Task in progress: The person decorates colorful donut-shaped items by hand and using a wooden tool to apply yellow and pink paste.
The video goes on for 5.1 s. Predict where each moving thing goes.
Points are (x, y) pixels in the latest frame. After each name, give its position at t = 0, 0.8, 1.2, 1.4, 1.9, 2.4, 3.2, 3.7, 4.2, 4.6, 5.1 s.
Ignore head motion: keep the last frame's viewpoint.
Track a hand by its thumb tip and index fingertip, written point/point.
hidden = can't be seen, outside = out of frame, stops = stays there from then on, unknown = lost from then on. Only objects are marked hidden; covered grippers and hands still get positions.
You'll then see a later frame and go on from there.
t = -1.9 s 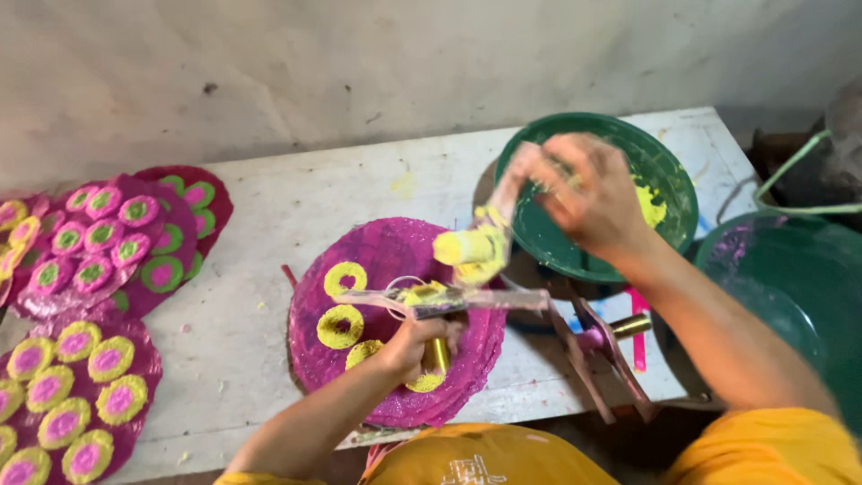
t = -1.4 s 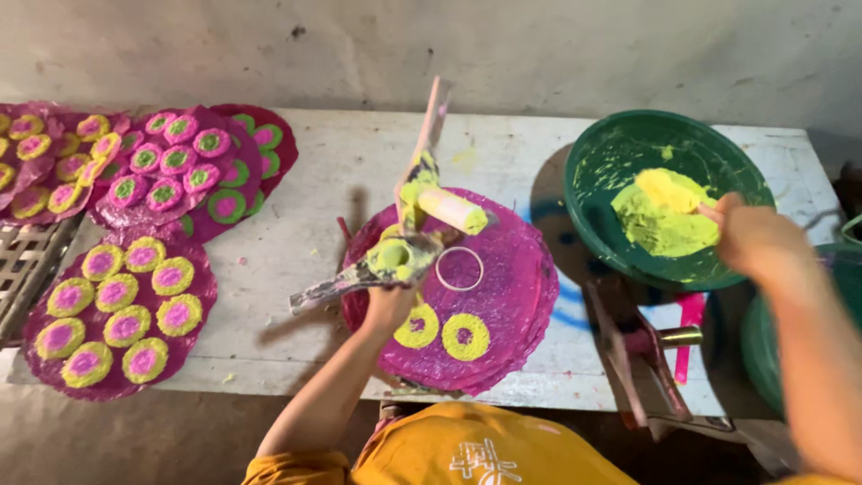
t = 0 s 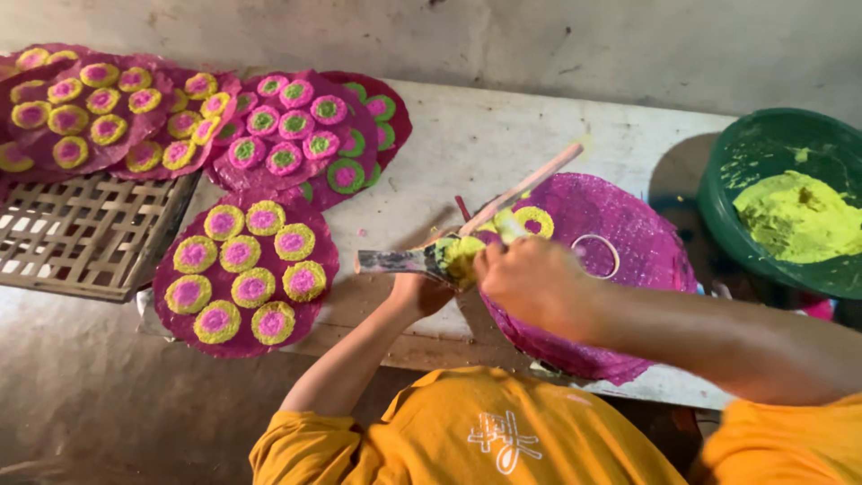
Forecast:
wooden dough press with brass tube and yellow paste: (455, 252) (410, 247) (444, 259) (389, 222) (422, 185) (489, 166) (587, 288) (560, 289) (684, 287) (710, 284) (694, 281)
wooden spatula stick with yellow paste: (482, 253) (485, 259) (470, 267) (483, 226) (492, 241) (602, 222) (785, 214) stops
round magenta mat with yellow dough rings: (587, 276) (587, 276) (587, 276) (587, 276) (587, 276) (587, 276) (587, 276) (587, 276) (589, 282) (598, 286) (608, 274)
left hand: (469, 277)/(463, 241) (428, 259)/(407, 220) (448, 264)/(433, 224) (416, 226)/(393, 194) (445, 199)/(432, 172) (497, 188)/(479, 158) (573, 320)/(575, 292) (546, 329)/(572, 293) (502, 227)/(509, 224) (493, 291)/(462, 266) (570, 259)/(566, 241)
right hand: (512, 277)/(499, 259) (538, 275)/(519, 248) (508, 284)/(496, 266) (544, 259)/(519, 224) (519, 269)/(512, 248) (633, 268)/(625, 255) (658, 292)/(673, 233) (629, 337)/(589, 282) (667, 365)/(653, 327) (691, 354)/(675, 316) (689, 348)/(666, 313)

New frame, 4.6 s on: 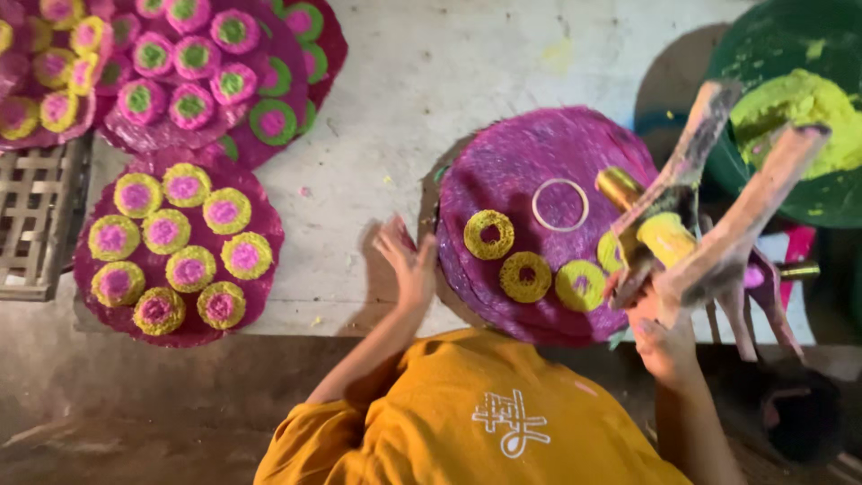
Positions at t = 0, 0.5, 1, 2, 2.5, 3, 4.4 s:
wooden dough press with brass tube and yellow paste: (671, 236) (654, 232) (698, 238) (511, 194) (507, 196) (489, 197) (707, 186)
thin pale ring mold: (560, 205) (560, 205) (496, 198) (487, 224) (487, 224) (487, 224) (516, 154)
left hand: (436, 241)/(397, 215) (518, 198)/(513, 175) (471, 192)/(464, 183) (399, 151)/(417, 135) (401, 151)/(422, 147) (385, 135)/(409, 142) (525, 173)/(518, 99)
right hand: (642, 324)/(629, 268) (641, 317)/(621, 265) (670, 324)/(651, 264) (573, 197)/(578, 215) (556, 202)/(577, 241) (539, 208)/(546, 239) (754, 238)/(661, 223)

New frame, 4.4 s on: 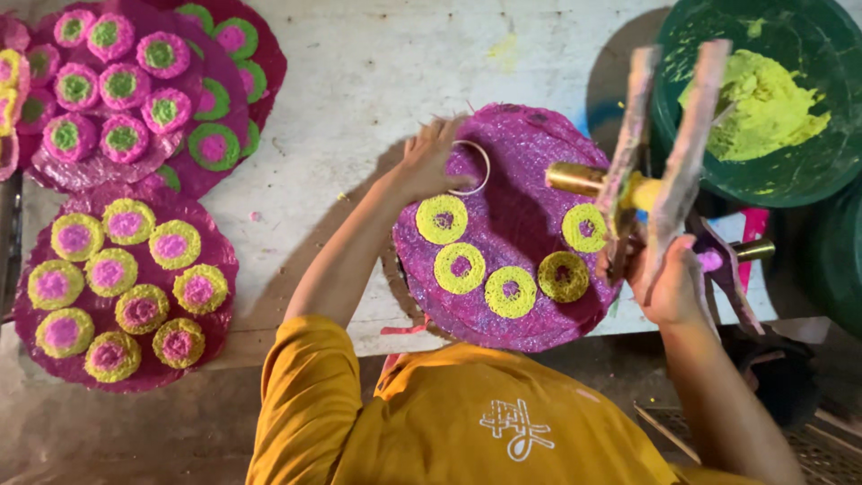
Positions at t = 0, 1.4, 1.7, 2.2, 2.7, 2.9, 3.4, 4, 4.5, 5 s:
wooden dough press with brass tube and yellow paste: (649, 191) (459, 142) (492, 150) (636, 169) (676, 222) (522, 320) (581, 468) (611, 311) (488, 216) (441, 215)
wooden spatula stick with yellow paste: (723, 115) (723, 115) (723, 115) (723, 115) (723, 115) (723, 115) (723, 115) (723, 115) (772, 106) (709, 162)
thin pale ring mold: (463, 167) (463, 178) (463, 178) (462, 174) (495, 230) (494, 219) stops
left hand: (475, 185)/(461, 109) (366, 88)/(379, 101) (397, 110)/(422, 103) (475, 202)/(443, 133) (514, 270)/(505, 187) (516, 342)/(521, 288) (531, 438)/(561, 420) (541, 343)/(579, 326) (497, 268)/(496, 261) (441, 266)/(441, 258)
right hand: (695, 244)/(610, 228) (495, 153)/(512, 174) (542, 155)/(570, 189) (692, 220)/(616, 211) (691, 302)/(636, 285) (590, 384)/(597, 326) outside/(660, 477) (820, 242)/(837, 240) (745, 127)/(767, 98) (780, 195)/(759, 152)

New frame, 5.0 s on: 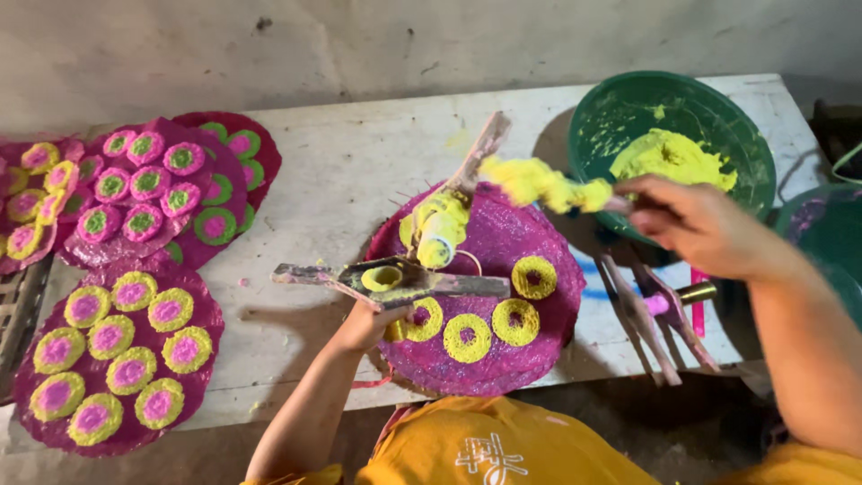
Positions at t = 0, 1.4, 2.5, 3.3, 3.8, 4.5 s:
wooden dough press with brass tube and yellow paste: (407, 267) (350, 284) (334, 226) (454, 339) (485, 283) (537, 248)
wooden spatula stick with yellow paste: (579, 195) (342, 306) (570, 206) (645, 208) stops
left hand: (407, 311)/(408, 304) (353, 309)/(352, 276) (347, 254)/(346, 235) (455, 361)/(463, 345) (465, 311)/(470, 264) (453, 280)/(455, 239)
right hand: (639, 217)/(617, 188) (388, 322)/(369, 305) (585, 239)/(583, 232) (492, 362)/(472, 304) (542, 339)/(502, 321) (576, 304)/(539, 279)

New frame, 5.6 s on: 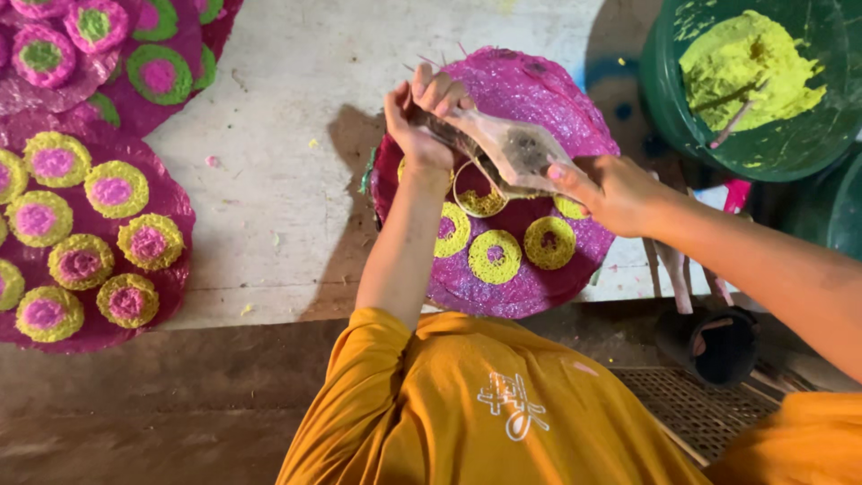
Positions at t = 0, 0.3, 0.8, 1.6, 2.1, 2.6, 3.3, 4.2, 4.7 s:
wooden dough press with brass tube and yellow paste: (505, 151) (488, 153) (597, 152) (713, 191) (592, 160) (551, 134) (549, 134) (724, 202) (569, 283)
thin pale ring mold: (481, 189) (481, 189) (481, 189) (544, 145) (542, 157) (542, 157) (542, 157) (517, 100) (503, 98)
left hand: (400, 83)/(417, 98) (380, 77)/(399, 96) (481, 144)/(481, 111) (527, 184)/(535, 94) (512, 49)/(541, 61) (442, 60)/(473, 82) (447, 59)/(479, 72) (521, 146)/(501, 54) (572, 289)/(603, 275)
right hand: (552, 173)/(586, 212) (535, 175)/(533, 192) (654, 183)/(632, 212) (770, 256)/(677, 227) (635, 175)/(615, 220) (592, 142)/(610, 184) (590, 140)/(601, 166) (758, 259)/(683, 230) (635, 345)/(661, 291)

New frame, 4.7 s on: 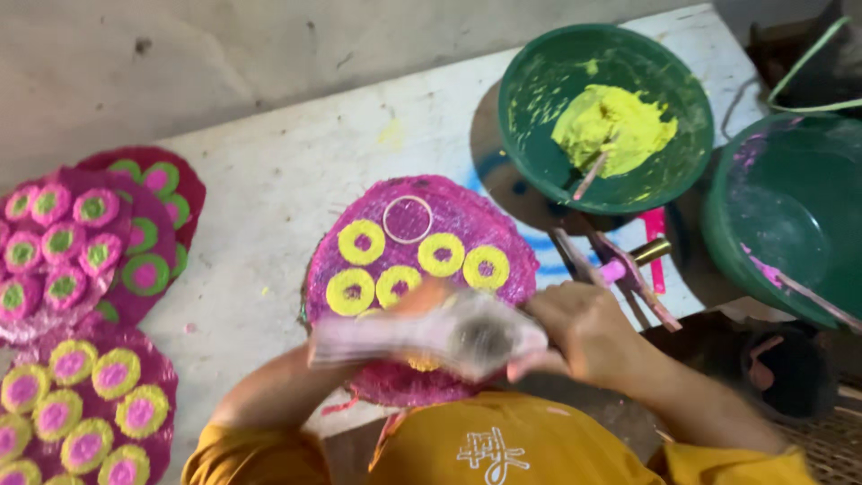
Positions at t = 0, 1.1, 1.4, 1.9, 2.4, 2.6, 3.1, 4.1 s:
wooden dough press with brass tube and yellow paste: (465, 337) (485, 289) (484, 188) (504, 127) (509, 128) (505, 128) (512, 127) (366, 250)
wooden spatula stick with yellow paste: (591, 174) (592, 173) (592, 172) (599, 176) (655, 118) (625, 82) (571, 119) (404, 250)
left hand: (475, 342)/(498, 323) (453, 332)/(496, 298) (506, 221)/(504, 217) (522, 156)/(522, 155) (527, 152)/(525, 150) (527, 152)/(526, 155) (532, 148)/(531, 149) (397, 273)/(378, 228)
right hand: (524, 374)/(538, 322) (608, 210)/(599, 197) (577, 160)/(580, 151) (655, 124)/(668, 127) (679, 120)/(689, 120) (641, 90)/(644, 96) (578, 126)/(577, 130) (442, 254)/(427, 247)

